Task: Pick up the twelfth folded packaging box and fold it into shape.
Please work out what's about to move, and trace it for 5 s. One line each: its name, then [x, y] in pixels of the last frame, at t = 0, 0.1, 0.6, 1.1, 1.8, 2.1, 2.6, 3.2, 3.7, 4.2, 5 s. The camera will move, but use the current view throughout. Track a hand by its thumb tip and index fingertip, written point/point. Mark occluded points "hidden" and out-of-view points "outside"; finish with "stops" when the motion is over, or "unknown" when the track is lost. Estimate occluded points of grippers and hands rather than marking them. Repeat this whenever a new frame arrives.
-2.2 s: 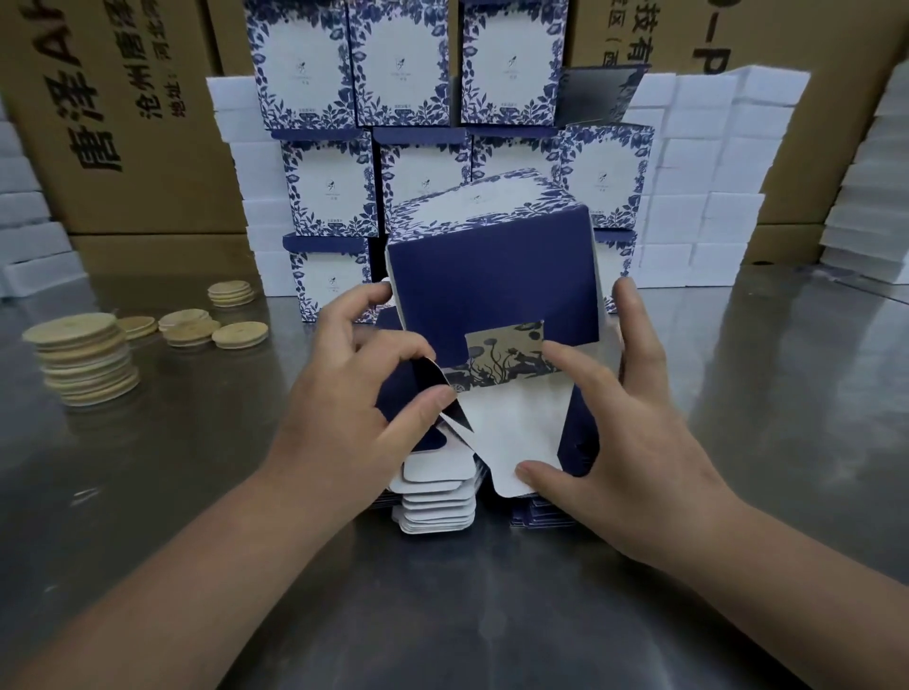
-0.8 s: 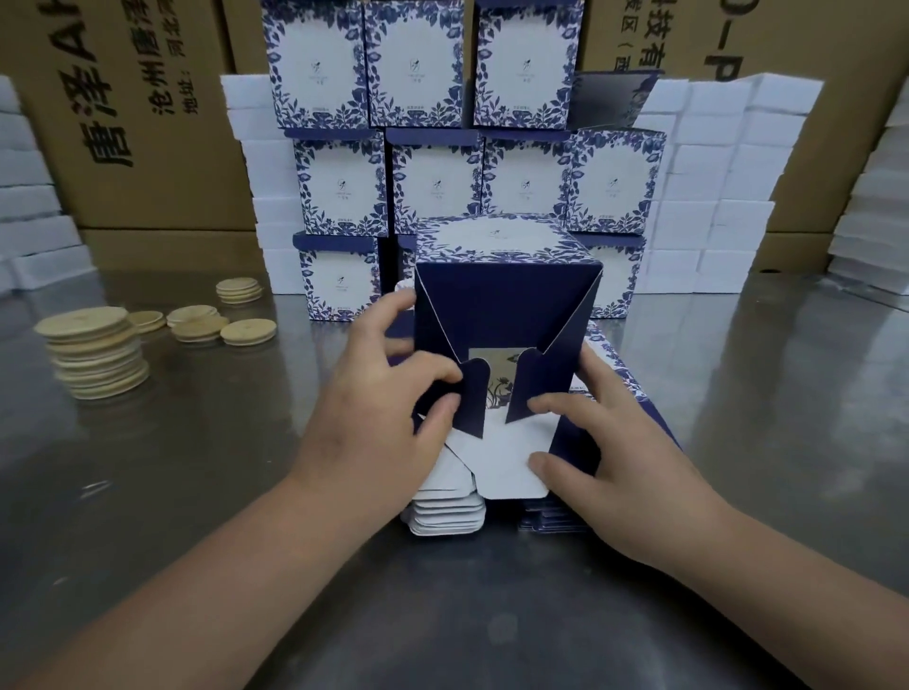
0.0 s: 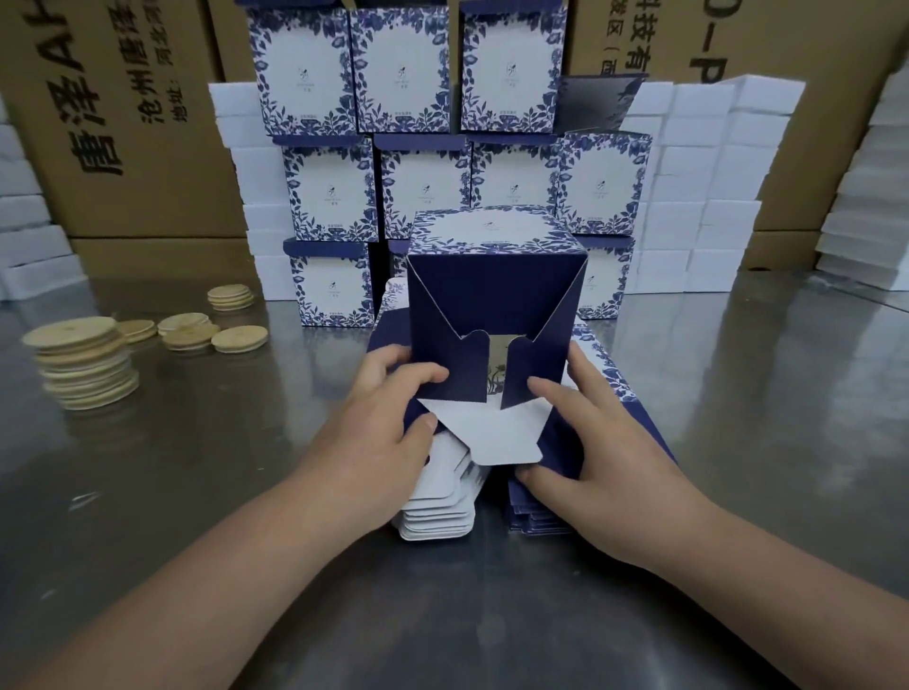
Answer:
navy and white floral packaging box: [496, 320] [503, 312] [512, 325] [524, 343] [515, 344] [517, 343] [526, 347] [529, 351] [533, 353] [533, 355] [514, 344]
left hand: [430, 406]/[453, 364] [431, 404]/[450, 352] [483, 423]/[458, 401] [476, 399]/[417, 392] [478, 396]/[457, 336] [479, 391]/[452, 356] [484, 386]/[418, 323] [486, 385]/[461, 383] [487, 384]/[461, 380] [485, 386]/[459, 383] [487, 400]/[455, 332]
right hand: [515, 466]/[510, 369] [517, 455]/[517, 367] [530, 421]/[562, 396] [544, 406]/[557, 354] [543, 398]/[538, 343] [542, 397]/[550, 367] [545, 393]/[569, 372] [541, 393]/[570, 361] [539, 396]/[569, 359] [539, 400]/[567, 363] [519, 424]/[534, 332]

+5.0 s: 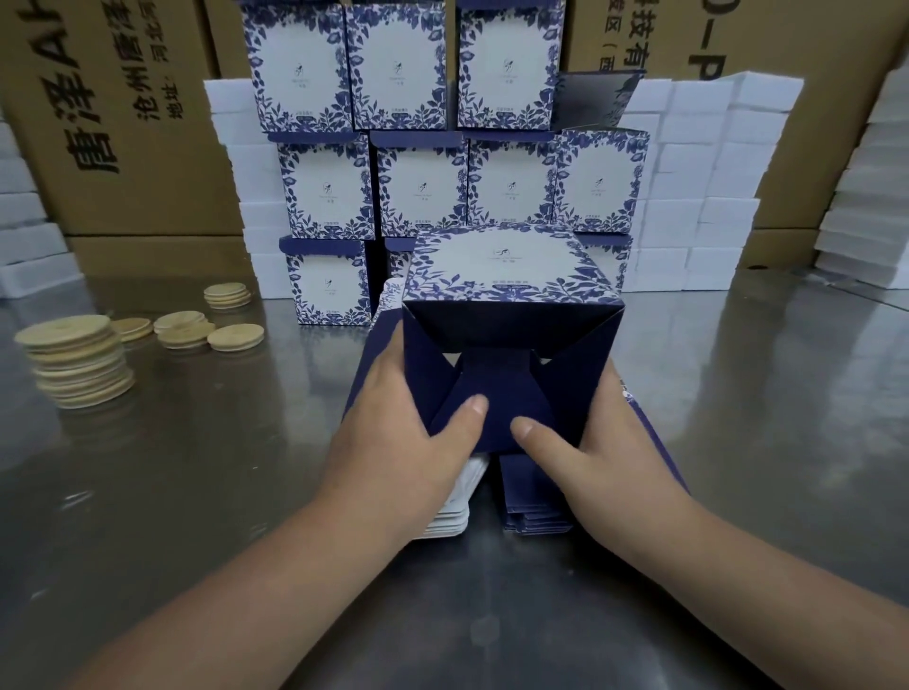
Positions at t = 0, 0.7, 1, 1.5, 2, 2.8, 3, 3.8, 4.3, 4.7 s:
navy and white floral packaging box: [508, 341] [500, 347] [527, 333] [528, 277] [539, 275] [527, 364] [522, 373] [526, 387] [537, 380] [555, 387]
left hand: [481, 398]/[449, 330] [393, 372]/[388, 311] [447, 377]/[421, 291] [472, 392]/[407, 293] [474, 386]/[391, 275] [472, 394]/[420, 239] [461, 391]/[455, 302] [428, 355]/[438, 297] [398, 355]/[427, 292] [452, 358]/[466, 329]
right hand: [513, 422]/[529, 330] [599, 378]/[560, 347] [659, 365]/[578, 325] [615, 376]/[607, 264] [606, 386]/[651, 248] [597, 375]/[630, 240] [618, 368]/[602, 291] [634, 347]/[618, 233] [638, 319]/[596, 316] [654, 336]/[656, 332]

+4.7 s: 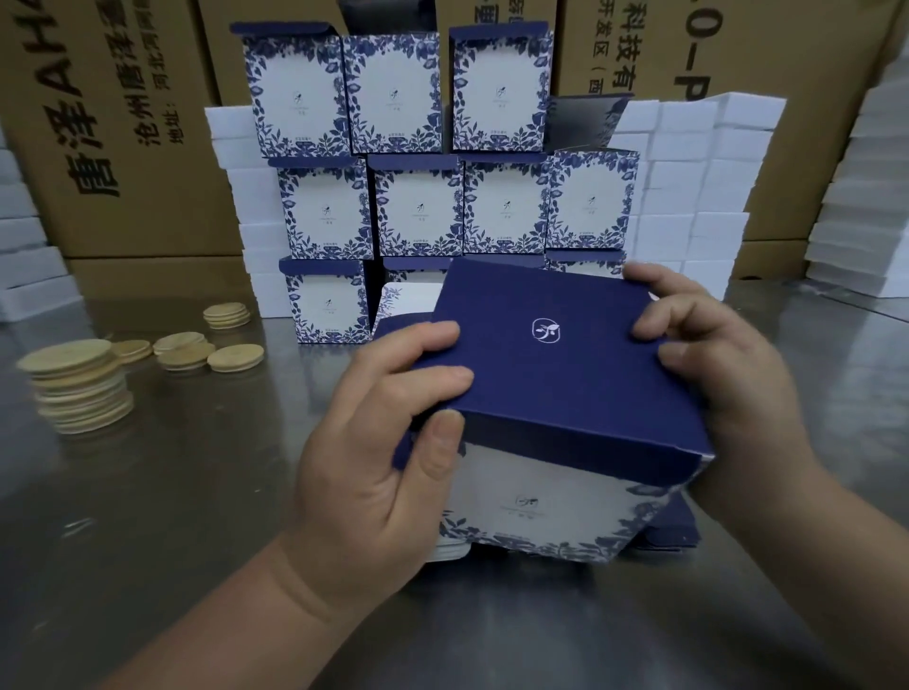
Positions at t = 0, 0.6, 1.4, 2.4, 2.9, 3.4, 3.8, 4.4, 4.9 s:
navy and white floral packaging box: [554, 410] [560, 426] [554, 422] [496, 306] [497, 338] [501, 346] [512, 342] [560, 333] [530, 335]
left hand: [453, 384]/[466, 354] [444, 399]/[458, 371] [446, 396]/[456, 371] [451, 411]/[414, 321] [454, 415]/[424, 312] [428, 387]/[400, 316] [421, 374]/[411, 327] [351, 376]/[376, 368] [397, 401]/[397, 360]
right hand: [649, 356]/[650, 354] [542, 277]/[568, 307] [492, 263]/[529, 298] [517, 428]/[587, 281] [488, 423]/[618, 284] [471, 460]/[581, 292] [505, 432]/[597, 277] [543, 403]/[643, 275] [509, 422]/[612, 286]

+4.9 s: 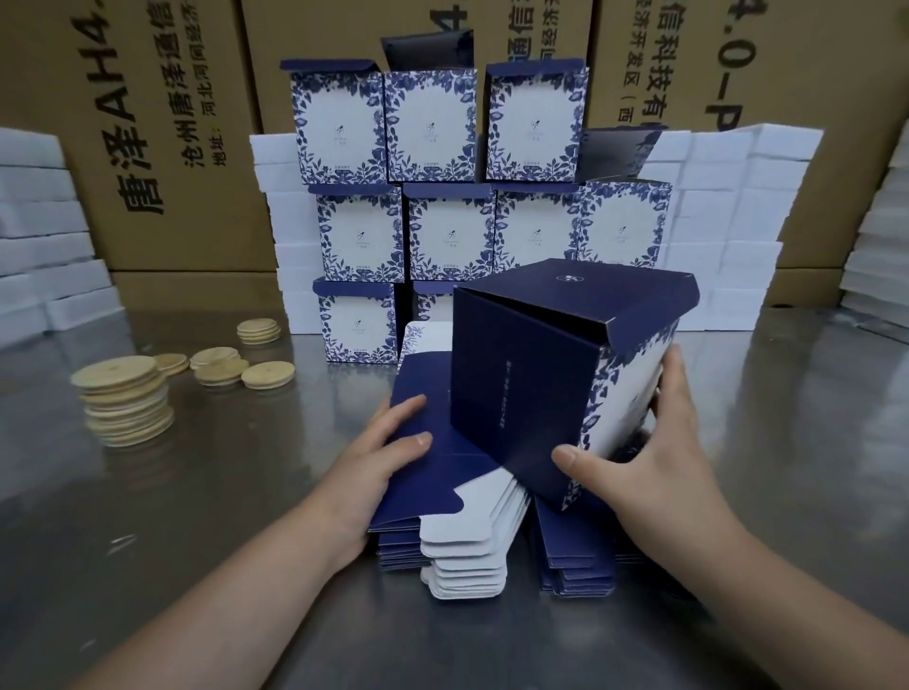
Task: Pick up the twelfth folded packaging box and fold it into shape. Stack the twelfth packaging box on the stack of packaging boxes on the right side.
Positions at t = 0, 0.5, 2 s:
navy and white floral packaging box: [568, 374] [610, 362] [649, 108]
left hand: [430, 431]/[431, 390] [432, 450]/[429, 402] [432, 434]/[417, 389]
right hand: [548, 464]/[651, 326] [570, 438]/[705, 324] [608, 121]/[672, 119]

